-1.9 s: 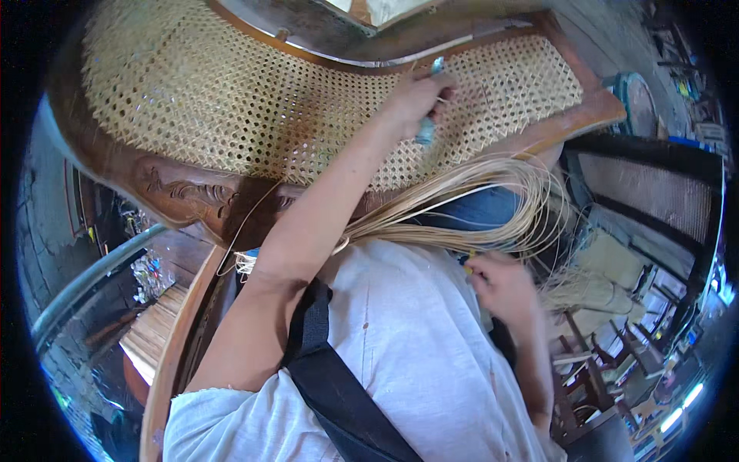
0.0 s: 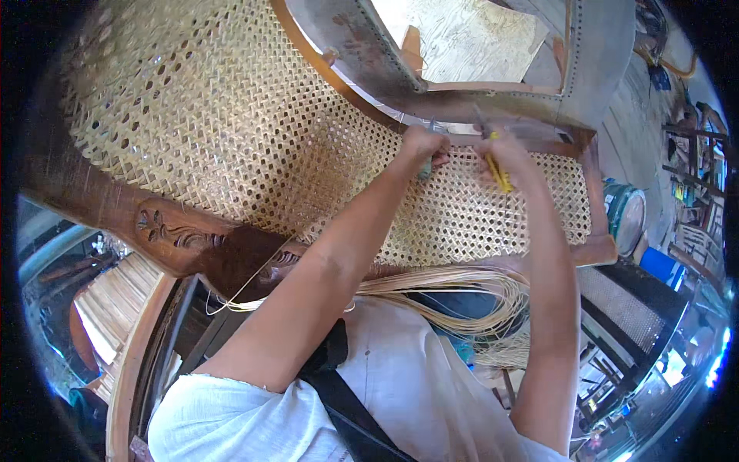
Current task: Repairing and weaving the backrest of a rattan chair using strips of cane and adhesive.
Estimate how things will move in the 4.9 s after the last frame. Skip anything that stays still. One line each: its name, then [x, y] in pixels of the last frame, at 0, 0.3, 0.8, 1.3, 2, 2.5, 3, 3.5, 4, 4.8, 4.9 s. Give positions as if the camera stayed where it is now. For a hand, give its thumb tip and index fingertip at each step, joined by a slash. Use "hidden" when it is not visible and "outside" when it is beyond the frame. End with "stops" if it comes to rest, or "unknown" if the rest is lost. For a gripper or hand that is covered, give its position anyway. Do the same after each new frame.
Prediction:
small knife with teal handle: [427, 156] [426, 144] [426, 150] [297, 225] [284, 213] [263, 180] [124, 200] [139, 219] stops
yellow-handled snips: [494, 162] [538, 192] [558, 256] [354, 277] [326, 267] [497, 319] [468, 333] [449, 341] stops
short leftover cane strip: [254, 275] [254, 275] [254, 275] [253, 283] [253, 293] [234, 296] hidden hidden hidden hidden hidden
left hand: [449, 143]/[445, 146] [444, 143]/[441, 147] [446, 138]/[427, 136] [291, 234]/[278, 224] [280, 226]/[268, 221] [286, 192]/[276, 195] [189, 248]/[192, 221] [148, 229]/[140, 219] [150, 215]/[137, 206] [154, 216]/[141, 204] [155, 214]/[145, 205]
right hand: [477, 154]/[471, 138] [525, 185]/[518, 161] [553, 249]/[548, 220] [343, 263]/[334, 244] [304, 259]/[301, 253] [489, 309]/[478, 294] [448, 340]/[440, 317] [328, 230]/[317, 214] [321, 224]/[309, 211] [318, 222]/[312, 214] [317, 219]/[317, 207]

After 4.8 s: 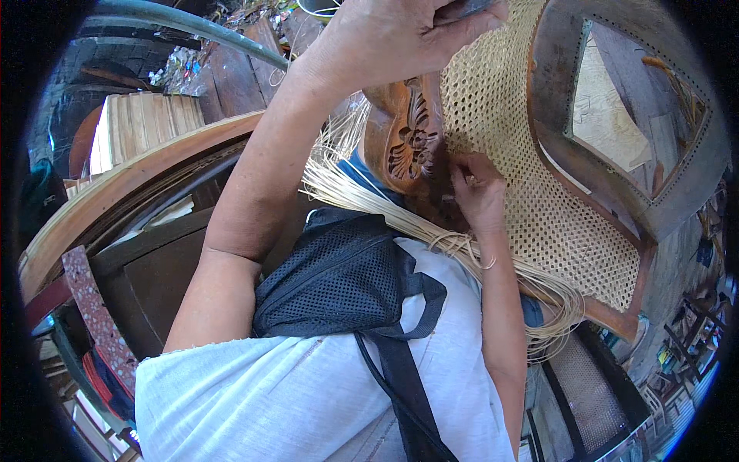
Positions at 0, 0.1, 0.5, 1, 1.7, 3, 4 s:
small knife with teal handle: [464, 9] [466, 8] [560, 139] [466, 70] hidden [610, 360] hidden
short leftover cane strip: hidden hidden [386, 130] [618, 232] hidden hidden hidden
left hand: [495, 22]/[497, 6] [499, 22]/[494, 9] [539, 147]/[562, 123] [476, 127]/[464, 115] outside [567, 398]/[623, 351] [704, 337]/[711, 291]
right hand: [456, 166]/[458, 156] [454, 163]/[461, 155] [510, 158]/[512, 138] [681, 308]/[681, 303] [666, 371]/[657, 373] outside unknown

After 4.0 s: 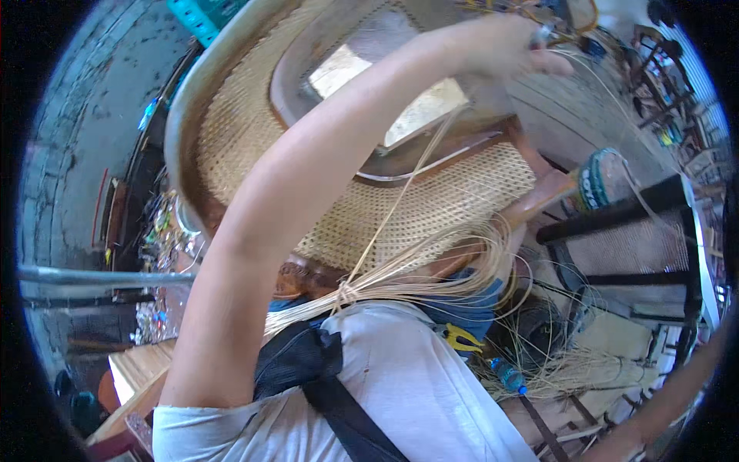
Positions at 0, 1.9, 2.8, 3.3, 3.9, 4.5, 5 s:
small knife with teal handle: [540, 38] hidden hidden hidden [422, 235] [422, 235] [466, 199]
tied bundle of cane strips: [393, 281] [393, 281] [393, 281] [393, 281] [411, 274] [417, 274] [459, 267]
long thin cane strip: [554, 55] [625, 257] [482, 104] [573, 264] hidden hidden hidden
long cane strip: hidden hidden hidden hidden hidden [525, 247] [673, 190]
left hand: [564, 82]/[526, 63] [583, 243]/[581, 195] [588, 68]/[567, 29] unknown

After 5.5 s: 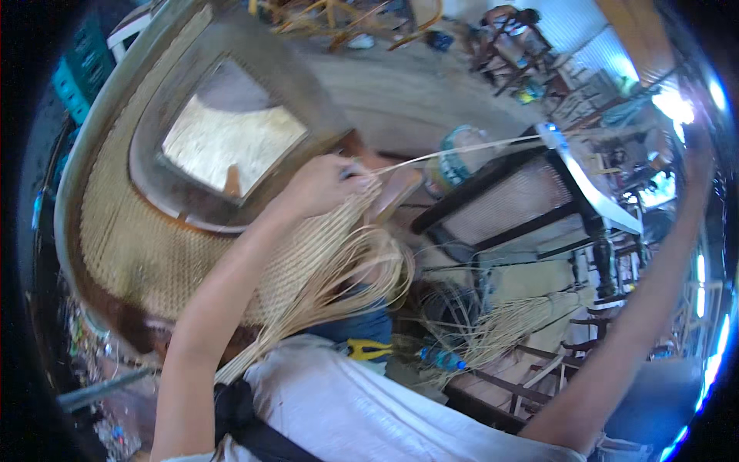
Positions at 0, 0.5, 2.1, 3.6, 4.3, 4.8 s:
small knife with teal handle: [349, 174] [320, 154] [339, 163] [289, 278] [286, 272] [316, 275]
long cane strip: [462, 150] [384, 92] [465, 130] [328, 267] [326, 262] [354, 267]
left hand: [362, 182]/[365, 177] [332, 154]/[334, 151] [365, 177]/[371, 179] [316, 282]/[321, 281] [315, 281]/[316, 283] [339, 289]/[340, 291]
right hand: [692, 114]/[687, 109] [586, 94]/[577, 91] [626, 77]/[617, 74] [465, 444]/[457, 453] [457, 452]/outside [453, 447]/[449, 455]

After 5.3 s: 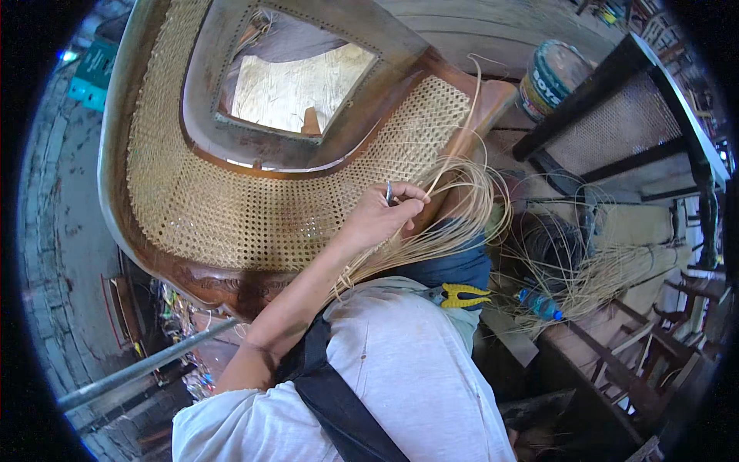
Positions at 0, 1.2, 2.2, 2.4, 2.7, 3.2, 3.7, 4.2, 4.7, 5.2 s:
small knife with teal handle: [389, 195] [346, 218] [303, 233] [292, 238] [200, 321] [239, 284] [288, 240] [325, 219] [359, 200] [170, 293]
long cane strip: [450, 156] [401, 158] [419, 89] [398, 98] [315, 208] [488, 46] [365, 174] [331, 173] [428, 160] [408, 226]
small white wad: hidden [375, 195] [396, 133] [340, 180] [440, 96] [427, 99] [417, 108] [470, 94] [463, 121] [602, 147]
left hand: [418, 206]/[426, 203] [360, 216]/[365, 211] [230, 271]/[224, 245] [320, 224]/[326, 220] [230, 309]/[234, 303] [166, 289]/[150, 257] [314, 234]/[323, 228] [195, 270]/[187, 248] [380, 207]/[376, 210] [221, 298]/[223, 298]
right hand: [538, 392]/[533, 393] [374, 186]/[375, 185] [401, 111]/[406, 105] [347, 167]/[355, 156] [443, 83]/[453, 85] [429, 80]/[436, 81] [416, 101]/[429, 100] [473, 76]/[478, 83] [466, 108]/[475, 110] [604, 146]/[608, 152]

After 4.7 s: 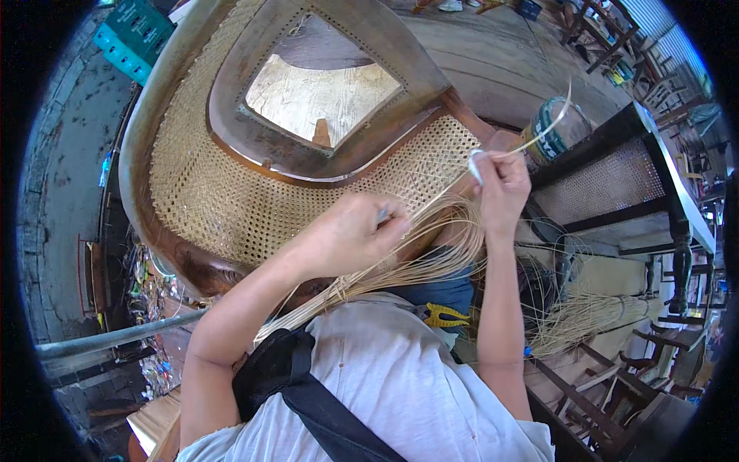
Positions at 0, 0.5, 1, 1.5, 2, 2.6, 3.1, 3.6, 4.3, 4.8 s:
small knife with teal handle: [383, 216] [179, 266] [340, 223] [378, 234] [213, 208] [162, 210] [157, 216] [214, 190] [288, 164] [385, 170]
long cane strip: [445, 193] [418, 247] [452, 255] [444, 239] [327, 177] [288, 164] [282, 165] [328, 247] [291, 273] [377, 118]
small white wad: [476, 165] [587, 202] hidden hidden hidden hidden hidden hidden hidden hidden
left hand: [402, 225]/[396, 227] [231, 284]/[231, 284] [367, 251]/[371, 249] [405, 242]/[409, 239] [249, 224]/[246, 226] [194, 224]/[191, 233] [184, 234]/[182, 239] [159, 294]/[157, 288] [308, 157]/[313, 156] [383, 126]/[391, 124]
right hand: [481, 154]/[487, 157] [589, 201]/[592, 207] [506, 453]/[503, 454] [542, 388]/[535, 392] [429, 125]/[410, 132] [459, 87]/[446, 89] [482, 79]/[470, 80] [380, 184]/[374, 182] [291, 240]/[298, 239] [381, 173]/[384, 158]

